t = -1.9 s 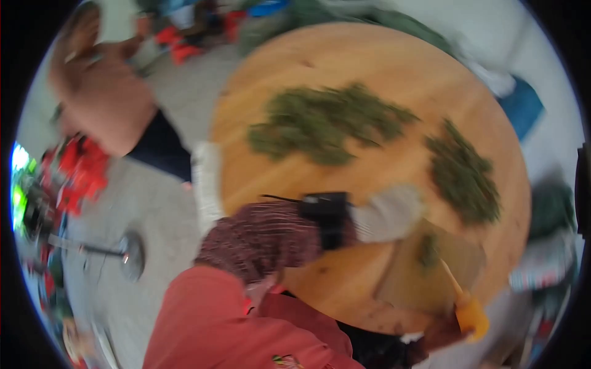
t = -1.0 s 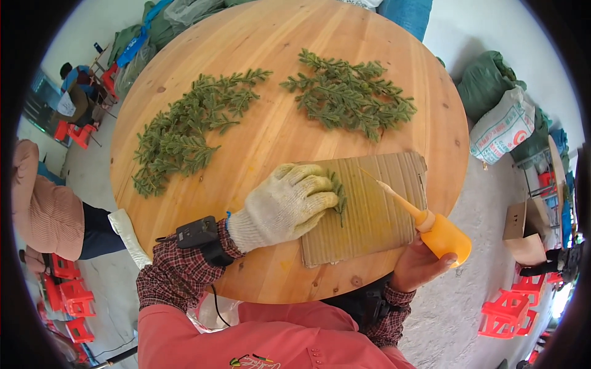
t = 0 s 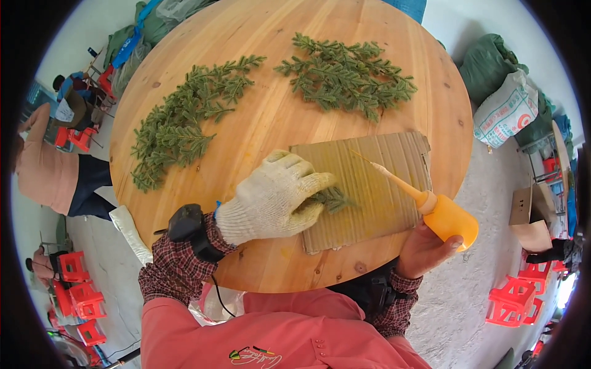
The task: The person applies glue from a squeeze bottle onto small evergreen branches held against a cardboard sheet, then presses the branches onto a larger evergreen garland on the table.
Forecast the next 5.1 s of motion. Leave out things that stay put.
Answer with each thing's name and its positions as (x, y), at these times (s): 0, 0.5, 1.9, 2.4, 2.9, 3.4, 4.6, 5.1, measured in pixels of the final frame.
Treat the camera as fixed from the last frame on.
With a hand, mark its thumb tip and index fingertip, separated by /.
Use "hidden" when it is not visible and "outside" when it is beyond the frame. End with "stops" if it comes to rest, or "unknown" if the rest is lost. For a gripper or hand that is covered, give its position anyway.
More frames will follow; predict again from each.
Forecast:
yellow squeeze glue bottle: (447, 219) (446, 220) (444, 222) (447, 243) (432, 260) (423, 264) (426, 267) (429, 272)
small evergreen sprig: (331, 198) (343, 204) (342, 200) (345, 196) (344, 194) (344, 194) stops
left hand: (309, 205)/(329, 180) (316, 220)/(333, 200) (326, 246)/(340, 216) (333, 245)/(343, 213) stops
right hand: (458, 246)/(458, 212) (459, 252)/(457, 212) (456, 248)/(454, 209) (459, 266)/(454, 226) (427, 287)/(438, 243) (411, 290)/(437, 248) (412, 289)/(446, 253) (419, 306)/(435, 250)

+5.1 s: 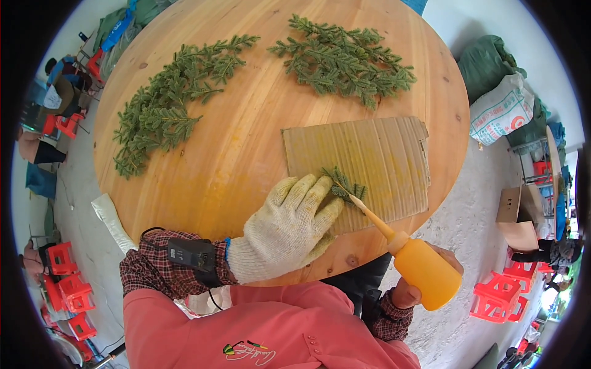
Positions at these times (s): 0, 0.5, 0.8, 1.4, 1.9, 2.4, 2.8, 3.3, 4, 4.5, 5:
yellow squeeze glue bottle: (424, 268) (428, 273) (431, 280) (432, 286) (441, 287) (441, 282) (453, 259) (426, 201) (404, 206) (411, 206) (430, 218)
small evergreen sprig: (342, 184) (343, 186) (344, 188) (344, 189) (348, 191) (349, 188) (353, 190) (250, 96) hidden hidden hidden
small evergreen sprig: hidden hidden hidden hidden hidden hidden hidden hidden (286, 49) (272, 33) (318, 161)
left hand: (324, 239)/(335, 202) (325, 237)/(336, 202) (325, 238)/(336, 202) (324, 237)/(336, 202) (317, 217)/(331, 191) (322, 211)/(337, 201) (326, 199)/(339, 180) (243, 118)/(244, 100) (269, 53)/(268, 43) (264, 38)/(260, 34) (288, 150)/(304, 135)
right hand: (414, 304)/(430, 246) (420, 298)/(435, 248) (410, 303)/(450, 264) (419, 309)/(448, 270) (431, 317)/(456, 269) (435, 307)/(452, 268) (465, 283)/(461, 249) (449, 216)/(433, 189) (428, 215)/(407, 193) (437, 219)/(418, 194) (452, 239)/(440, 207)

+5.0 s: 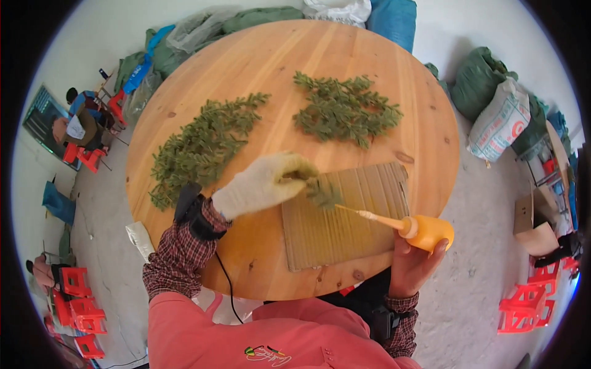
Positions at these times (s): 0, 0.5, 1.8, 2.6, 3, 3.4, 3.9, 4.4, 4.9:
yellow squeeze glue bottle: (425, 232) (427, 268) (391, 269) (394, 272) (404, 279) (410, 284) (440, 285) (433, 243) (419, 226)
small evergreen sprig: (322, 193) (324, 214) (323, 210) (323, 210) (323, 210) (325, 211) (325, 213) (324, 213) (241, 130)
left hand: (299, 186)/(310, 174) (309, 227)/(319, 215) (310, 213)/(312, 190) (310, 213)/(312, 190) (309, 213)/(312, 190) (309, 213)/(312, 189) (304, 201)/(315, 179) (301, 208)/(317, 192) (235, 136)/(236, 121)
right hand: (448, 245)/(433, 221) (434, 289)/(440, 251) (360, 289)/(418, 252) (363, 290)/(419, 255) (375, 300)/(422, 262) (388, 303)/(435, 268) (434, 305)/(451, 265) (451, 256)/(441, 231) (436, 236)/(425, 214)

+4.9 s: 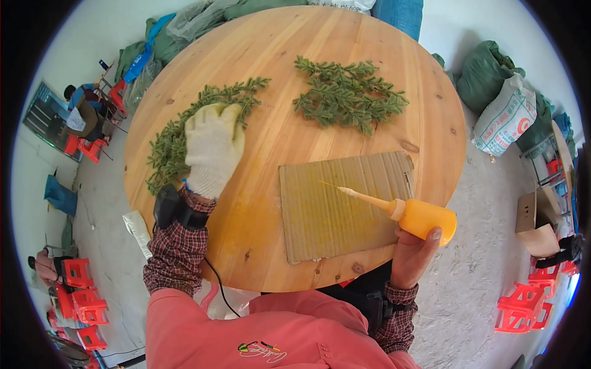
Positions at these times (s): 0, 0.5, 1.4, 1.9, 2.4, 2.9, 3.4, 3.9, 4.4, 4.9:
yellow squeeze glue bottle: (423, 220) (419, 222) (428, 219) (414, 218) (421, 216) (415, 211) (408, 197) (421, 213) (411, 201) (407, 209)
small evergreen sprig: hidden (306, 112) (325, 215) (325, 215) (334, 219) (311, 195) hidden hidden hidden (298, 202)
left hand: (232, 121)/(233, 106) (298, 108)/(300, 95) (306, 194)/(312, 172) (303, 217)/(307, 187) (330, 232)/(350, 207) (318, 211)/(328, 179) (284, 230)/(308, 205) (303, 196)/(307, 179) (310, 199)/(326, 187) (289, 202)/(297, 187)
right hand: (440, 231)/(430, 207) (435, 236)/(426, 211) (444, 233)/(435, 208) (424, 226)/(415, 209) (432, 224)/(420, 206) (424, 217)/(412, 202) (422, 200)/(409, 184) (431, 216)/(420, 201) (422, 203)/(410, 185) (414, 213)/(401, 202)

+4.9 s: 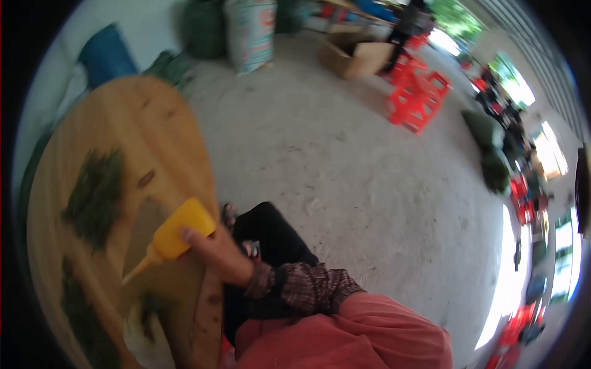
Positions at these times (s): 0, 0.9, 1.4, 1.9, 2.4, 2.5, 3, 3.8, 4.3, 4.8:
yellow squeeze glue bottle: (180, 231) (195, 228) (198, 225) (202, 221) (203, 222) (203, 222) (203, 222) (203, 224) (205, 222) (208, 233)
small evergreen sprig: (155, 306) (178, 303) (175, 312) (184, 310) (168, 303) (174, 303) (177, 306) (173, 299) (173, 291) (171, 287)
left hand: (149, 317)/(138, 305) (170, 324)/(161, 316) (166, 332)/(153, 321) (176, 333)/(166, 314) (161, 328)/(150, 321) (164, 327)/(154, 318) (171, 325)/(159, 323) (164, 317)/(154, 308) (171, 309)/(152, 301) (173, 306)/(142, 290)
right hand: (182, 230)/(175, 229) (209, 221)/(192, 208) (213, 221)/(195, 208) (220, 216)/(201, 200) (221, 219)/(201, 202) (221, 220)/(200, 203) (222, 220)/(199, 203) (221, 222)/(199, 204) (221, 221)/(202, 202) (233, 237)/(204, 215)

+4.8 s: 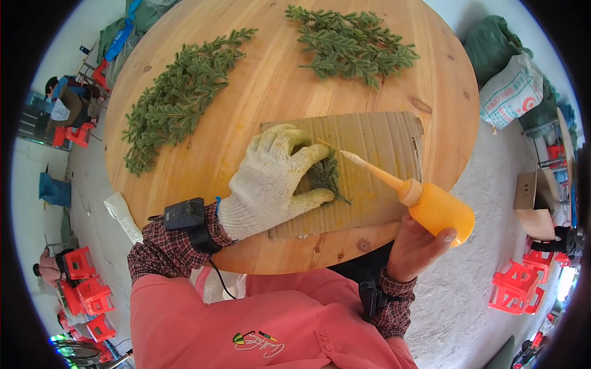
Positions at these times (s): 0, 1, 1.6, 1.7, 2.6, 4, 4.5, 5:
yellow squeeze glue bottle: (437, 211) (384, 285) (372, 277) (373, 277) (373, 282) (402, 310) (468, 262) (447, 179)
small evergreen sprig: (327, 175) (327, 172) hidden hidden hidden (329, 176) (321, 186) (315, 195)
right hand: (453, 243)/(448, 198) (336, 313)/(426, 273) (319, 297)/(408, 267) (320, 299)/(410, 269) (327, 300)/(414, 273) (351, 315)/(438, 304) (479, 290)/(481, 249) (472, 197)/(453, 168)

